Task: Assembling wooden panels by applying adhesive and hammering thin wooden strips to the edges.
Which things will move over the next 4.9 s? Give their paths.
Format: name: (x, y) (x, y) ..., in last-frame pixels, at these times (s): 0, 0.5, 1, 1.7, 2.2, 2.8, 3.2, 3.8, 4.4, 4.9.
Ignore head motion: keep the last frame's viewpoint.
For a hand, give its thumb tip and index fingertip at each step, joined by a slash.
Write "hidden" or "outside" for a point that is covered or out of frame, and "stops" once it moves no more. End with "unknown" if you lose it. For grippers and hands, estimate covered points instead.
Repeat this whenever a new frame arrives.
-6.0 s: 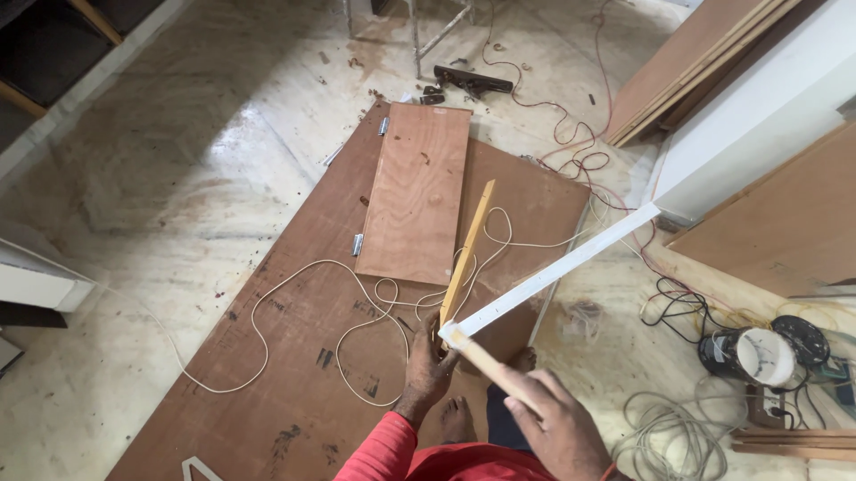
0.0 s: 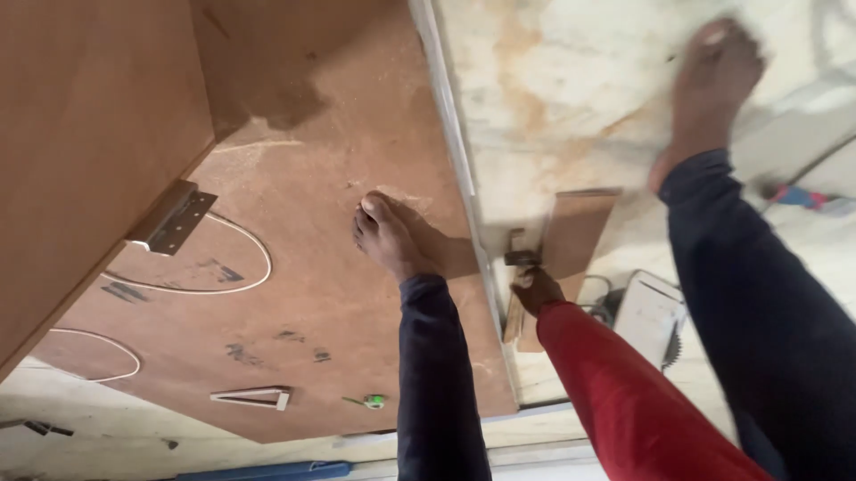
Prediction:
wooden-handled hammer: (522, 278) (584, 384) hidden hidden hidden hidden hidden hidden hidden hidden
right hand: (514, 290)/(528, 278) (581, 316)/(586, 301) unknown

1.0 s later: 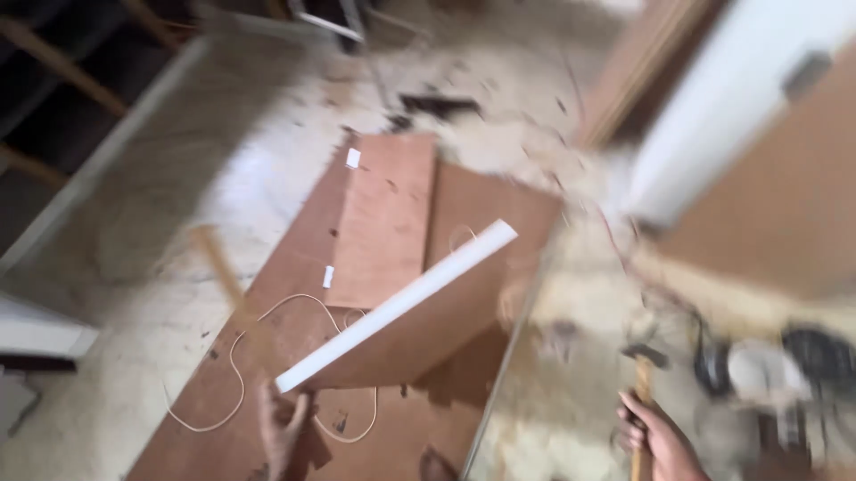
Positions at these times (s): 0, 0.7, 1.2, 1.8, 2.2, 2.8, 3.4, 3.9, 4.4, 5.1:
wooden-handled hammer: (642, 408) (565, 313) (557, 316) (546, 319) (551, 304) (546, 328) (541, 352) (505, 368) (524, 324) (472, 332)
thin wooden edging strip: (238, 305) (220, 398) outside (347, 361) (360, 372) (371, 371) (416, 350) (373, 374) (375, 351) (352, 378)
plywood door panel with white glued edge: (415, 327) (443, 383) (436, 372) (428, 358) (431, 359) (377, 404) (422, 371) (378, 399) (377, 378) (357, 405)
left hand: (308, 390)/(285, 376) (290, 477)/(257, 449) outside (274, 431)/(272, 401) (301, 427)/(296, 388) (316, 414)/(312, 381) (310, 425)/(309, 395) (301, 436)/(291, 400) (250, 471)/(213, 435) (254, 463)/(256, 448)
right hand: (630, 397)/(629, 406) (547, 287)/(536, 273) unknown

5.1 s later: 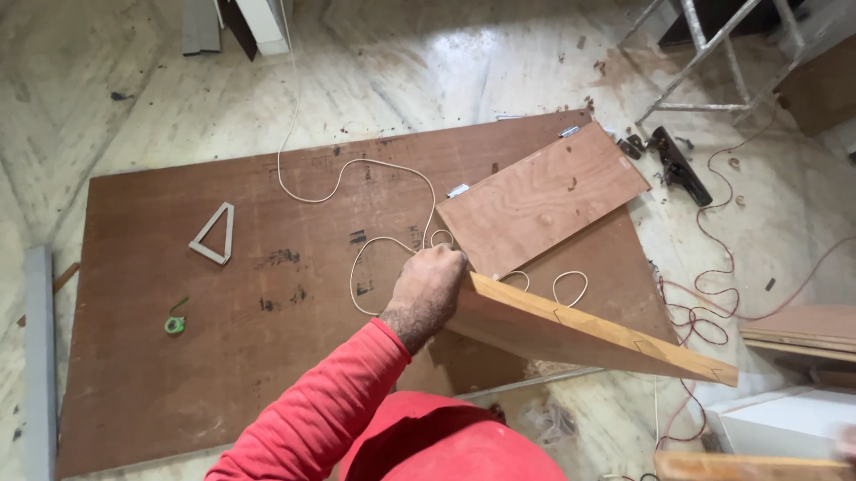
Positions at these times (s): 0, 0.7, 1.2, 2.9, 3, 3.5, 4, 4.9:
wooden-handled hammer: (644, 377) (609, 341) (592, 340) (663, 344) (672, 347) (634, 339) (574, 332) (601, 349)
plywood door panel with white glued edge: (568, 342) (566, 351) (562, 346) (563, 348) (563, 349) (564, 347) (565, 340) (538, 350)
left hand: (446, 285)/(456, 277) (451, 288)/(458, 277) (454, 284)/(459, 273) (454, 285)/(458, 277) (454, 286)/(457, 277) (457, 280)/(460, 274) (458, 283)/(452, 259) (461, 296)/(461, 251)

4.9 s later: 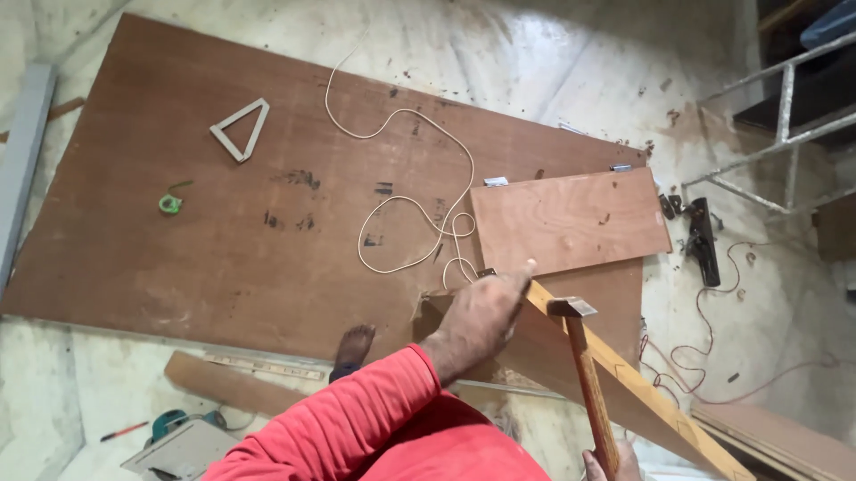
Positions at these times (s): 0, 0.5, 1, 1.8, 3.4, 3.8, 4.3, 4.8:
wooden-handled hammer: (588, 381) (588, 399) outside outside outside outside outside outside
thin wooden edging strip: (629, 377) (618, 385) (590, 367) (584, 370) (612, 380) stops
plywood door panel with white glued edge: (582, 381) (568, 384) (572, 370) (579, 377) (601, 385) stops
left hand: (512, 305)/(527, 260) (535, 322)/(530, 293) (494, 293)/(492, 276) (495, 302)/(491, 285) (508, 309)/(500, 280) (564, 359)/(594, 334) (564, 356)/(583, 341) (561, 350)/(594, 322)
right hand: (587, 451)/(602, 429) (578, 476)/(587, 478) outside outside outside outside outside outside

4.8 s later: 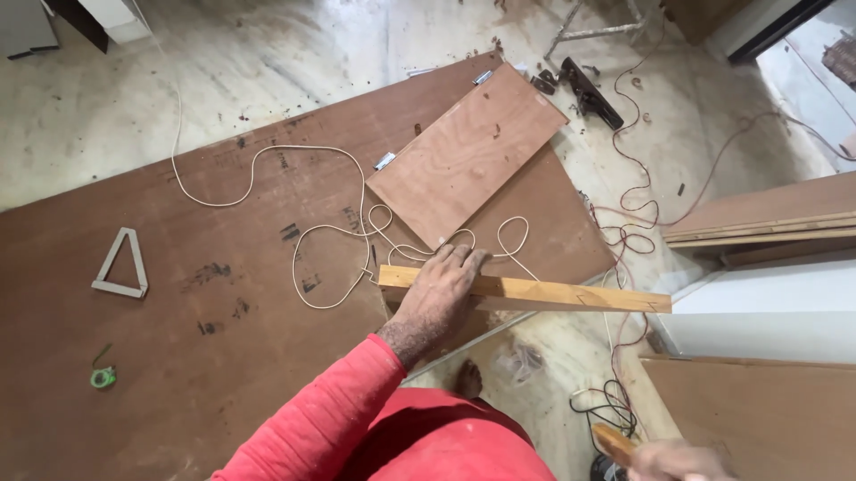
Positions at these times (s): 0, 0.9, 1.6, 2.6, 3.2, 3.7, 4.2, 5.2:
wooden-handled hammer: (622, 450) (550, 347) (643, 349) hidden (574, 375) (591, 366) (617, 374) (802, 424)
thin wooden edging strip: (524, 290) (520, 291) (503, 293) (501, 297) (505, 297) (505, 295) (488, 298) (484, 287)
plywood door panel with white glued edge: (519, 303) (501, 305) (496, 305) (499, 308) (502, 309) (502, 306) (485, 309) (479, 302)
left hand: (466, 295)/(480, 252) (393, 282)/(374, 273) (384, 286)/(367, 278) (540, 312)/(539, 286) (543, 310)/(543, 259) (542, 309)/(547, 263) (560, 309)/(566, 283) (593, 302)/(598, 280)
right hand: (628, 464)/(627, 459) (569, 409)/(582, 393) (619, 402)/(629, 401) unknown

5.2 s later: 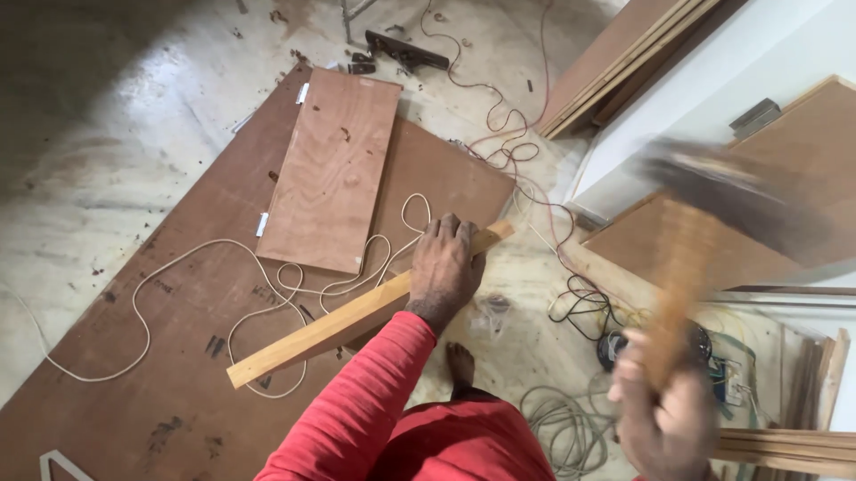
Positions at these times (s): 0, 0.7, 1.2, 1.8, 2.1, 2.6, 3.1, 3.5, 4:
wooden-handled hammer: (685, 267) (590, 280) (539, 293) (554, 279) (559, 280) (547, 287) (619, 249) (448, 172) (352, 207)
thin wooden edging strip: (372, 302) (371, 308) (368, 306) (372, 306) (375, 305) (371, 312) (413, 292) (410, 300) (346, 308)
plywood door panel with white glued edge: (374, 318) (374, 323) (372, 323) (374, 323) (377, 323) (373, 331) (410, 316) (414, 333) (321, 343)
left hand: (479, 252)/(471, 231) (476, 252)/(458, 208) (475, 251)/(460, 210) (478, 251)/(462, 211) (479, 250)/(460, 212) (477, 253)/(462, 218) (377, 324)/(365, 290) (338, 366)/(297, 339) (320, 387)/(294, 339)
right hand: (614, 354)/(612, 342) (578, 349)/(585, 345) (561, 347)/(575, 344) (563, 343)/(579, 334) (567, 346)/(577, 343) (558, 345)/(570, 340) (628, 313)/(612, 331) (472, 245)/(483, 254) (382, 271)/(399, 272)

